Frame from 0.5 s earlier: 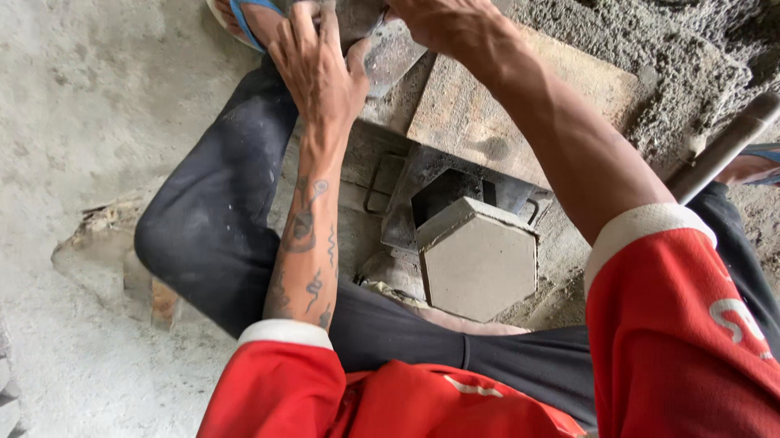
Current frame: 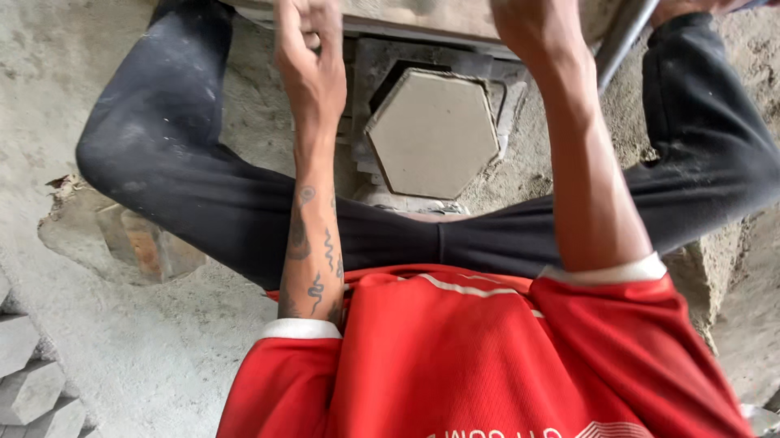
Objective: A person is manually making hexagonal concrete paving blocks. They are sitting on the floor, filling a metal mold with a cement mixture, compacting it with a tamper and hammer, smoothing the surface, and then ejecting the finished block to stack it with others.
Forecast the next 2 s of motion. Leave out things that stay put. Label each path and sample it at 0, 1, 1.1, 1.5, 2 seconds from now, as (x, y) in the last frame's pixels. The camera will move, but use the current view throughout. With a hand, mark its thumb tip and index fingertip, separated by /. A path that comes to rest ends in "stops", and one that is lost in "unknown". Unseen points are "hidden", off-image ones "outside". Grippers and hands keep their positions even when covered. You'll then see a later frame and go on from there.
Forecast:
hexagonal concrete paving block: (434, 134) (431, 128) (433, 138) (238, 53) hidden
left hand: (323, 15)/(319, 1) (327, 94)/(366, 100) (343, 86)/(382, 99) outside unknown

